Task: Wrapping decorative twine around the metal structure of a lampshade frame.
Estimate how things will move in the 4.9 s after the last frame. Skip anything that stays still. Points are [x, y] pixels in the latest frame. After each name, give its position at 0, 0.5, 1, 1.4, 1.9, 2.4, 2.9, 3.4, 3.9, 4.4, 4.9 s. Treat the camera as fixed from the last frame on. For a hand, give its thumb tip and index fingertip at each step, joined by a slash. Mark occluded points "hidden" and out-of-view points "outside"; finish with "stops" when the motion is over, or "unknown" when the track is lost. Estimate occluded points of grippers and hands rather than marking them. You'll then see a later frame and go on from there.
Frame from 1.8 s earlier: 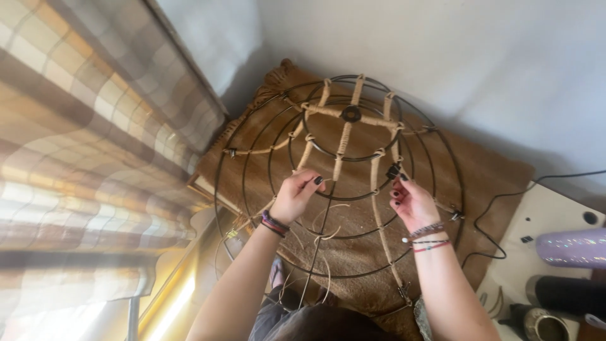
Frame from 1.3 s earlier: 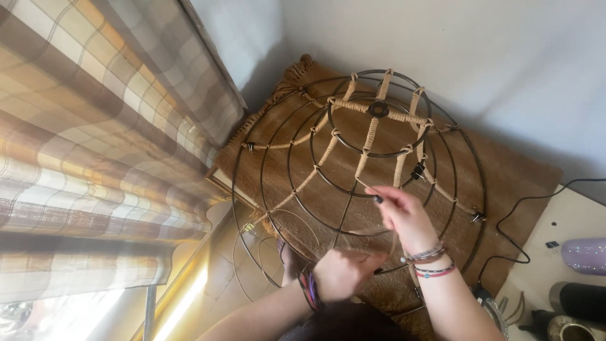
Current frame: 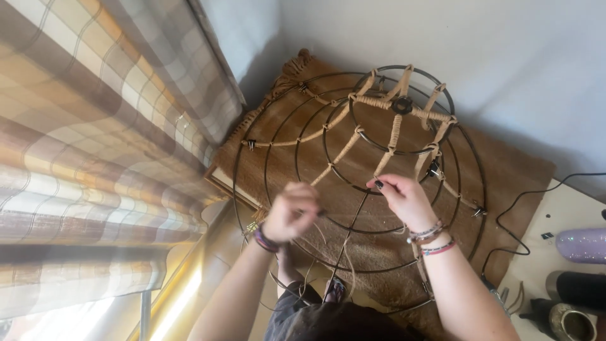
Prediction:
tan twine strand: [346, 225] [357, 217] [364, 211] [388, 218] [387, 217] [382, 211] [366, 201] [371, 194] [364, 191] [355, 176] [378, 206]
left hand: [319, 214]/[317, 219] [316, 200]/[312, 185] [294, 185]/[296, 180] [361, 184]/[371, 172] [354, 189]/[363, 172] [312, 189]/[310, 180] [299, 185]/[296, 184] [279, 181]/[281, 175] [289, 185]/[292, 172] [295, 188]/[292, 177] [338, 177]/[352, 158]
right hand: [381, 185]/[372, 185] [384, 184]/[380, 181] [392, 178]/[414, 163] [394, 177]/[412, 165] [393, 176]/[413, 166] [393, 177]/[412, 167] [394, 176]/[412, 167] [394, 175]/[413, 167] [393, 175]/[411, 167] [392, 175]/[410, 166] [393, 169]/[412, 166]

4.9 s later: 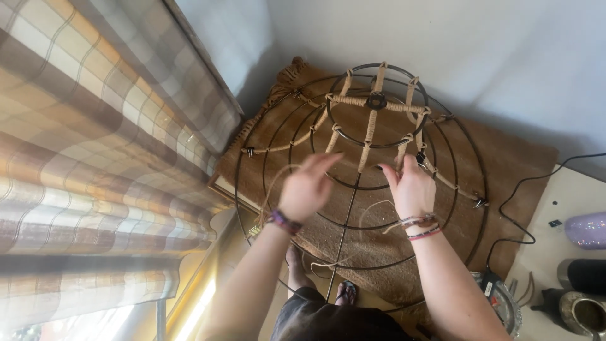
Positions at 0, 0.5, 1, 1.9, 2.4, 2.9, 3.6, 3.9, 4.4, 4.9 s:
tan twine strand: [365, 204] [359, 181] [359, 230] [359, 201] [349, 200] [342, 195] [360, 196] [347, 178] [360, 196] [361, 189]
left hand: [323, 178]/[334, 158] [349, 189]/[346, 193] [337, 242]/[336, 244] [250, 195]/[249, 194] [258, 186]/[258, 183] [248, 187]/[250, 184] [285, 182]/[294, 174] [253, 183]/[256, 176] [271, 184]/[270, 177] [277, 177]/[280, 173]
right hand: [378, 167]/[397, 163] [388, 181]/[398, 168] [362, 189]/[352, 188] [380, 181]/[403, 166] [376, 177]/[391, 169] stops

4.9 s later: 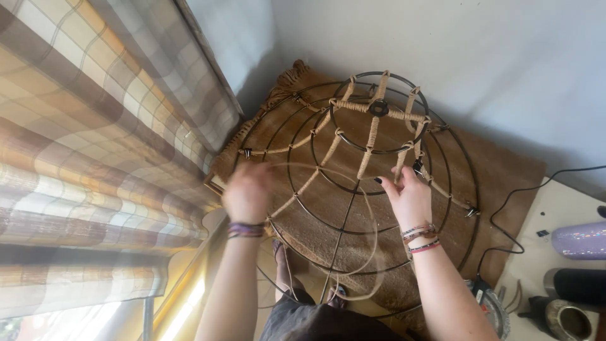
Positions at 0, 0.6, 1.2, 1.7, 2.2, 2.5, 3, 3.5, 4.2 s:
tan twine strand: [360, 189] [317, 168] [360, 182] [361, 241] [356, 228] [338, 197] [365, 220] [349, 227] [343, 202]
left hand: [277, 174]/[280, 169] [246, 181]/[245, 173] [347, 184]/[353, 177] [324, 259]/[319, 263] [325, 192]/[332, 182] [245, 178]/[245, 172] [344, 182]/[342, 183] [351, 179]/[367, 165] [364, 254]/[361, 262]
right hand: [378, 178]/[392, 174] [378, 177]/[392, 174] [378, 177]/[395, 177] [369, 196]/[356, 191] [384, 193]/[390, 189] [384, 187]/[401, 175] [384, 187]/[400, 175] [375, 168]/[400, 174] [371, 204]/[355, 196]

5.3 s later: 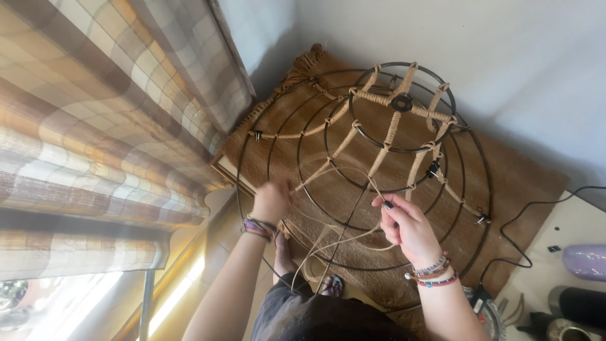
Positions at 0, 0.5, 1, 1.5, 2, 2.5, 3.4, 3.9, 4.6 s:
tan twine strand: [346, 213] [366, 223] [374, 226] [357, 190] [348, 191] [355, 194] [360, 221] stops
left hand: [285, 180]/[284, 185] [362, 176]/[369, 166] [362, 177]/[379, 166] [372, 251]/[375, 254] [312, 213]/[315, 207] [307, 169]/[308, 166] [298, 196]/[295, 194] [339, 171]/[347, 167] [318, 171]/[324, 163]
right hand: [387, 204]/[375, 201] [402, 193]/[415, 183] [387, 167]/[415, 176] [386, 209]/[372, 194] [388, 199]/[381, 193] [388, 201]/[381, 193] [388, 205]/[383, 199] [392, 206]/[382, 199] [393, 213]/[376, 198]

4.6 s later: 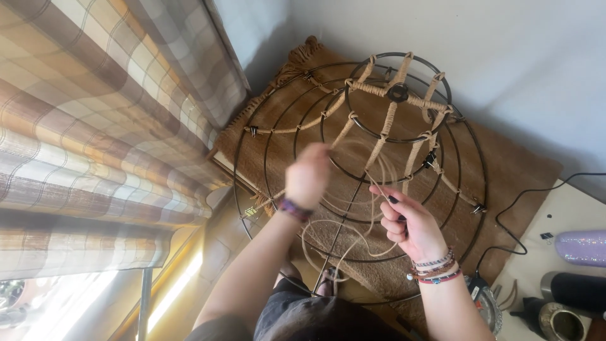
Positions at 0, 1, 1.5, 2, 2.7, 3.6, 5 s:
tan twine strand: [360, 208] [358, 200] [357, 181] [360, 188] [352, 197] [341, 187] [368, 203]
left hand: [316, 164]/[321, 155] [315, 191]/[308, 165] [296, 189]/[294, 187] [358, 170]/[370, 158] [364, 169]/[366, 158] [274, 200]/[270, 204] [354, 168]/[366, 149]
right hand: [390, 202]/[373, 189] [388, 204]/[372, 190] [390, 205]/[375, 190] [398, 205]/[383, 191] [381, 172]/[376, 169] [386, 192]/[380, 183] [385, 202]/[371, 192]

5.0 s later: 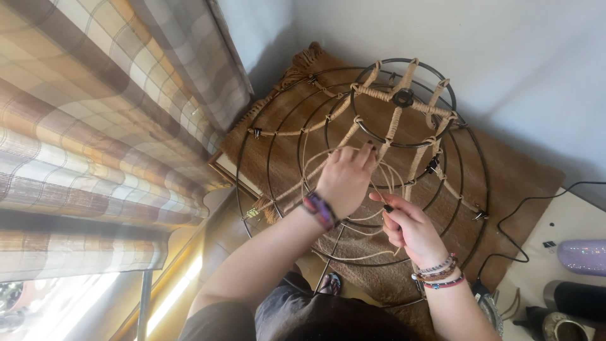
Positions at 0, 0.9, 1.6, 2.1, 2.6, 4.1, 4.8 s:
tan twine strand: [369, 208] [362, 223] [349, 205] [344, 205] [357, 208] [371, 216] [370, 203]
left hand: [356, 173]/[368, 154] [359, 169]/[367, 164] [294, 219]/[290, 224] [302, 170]/[312, 164] [323, 167]/[326, 162] [363, 168]/[390, 150] [357, 193]/[356, 198]
right hand: [386, 208]/[373, 198] [391, 208]/[378, 195] [391, 209]/[378, 195] [388, 211]/[376, 198] [391, 211]/[378, 200] [409, 188]/[392, 175] [394, 203]/[386, 191]

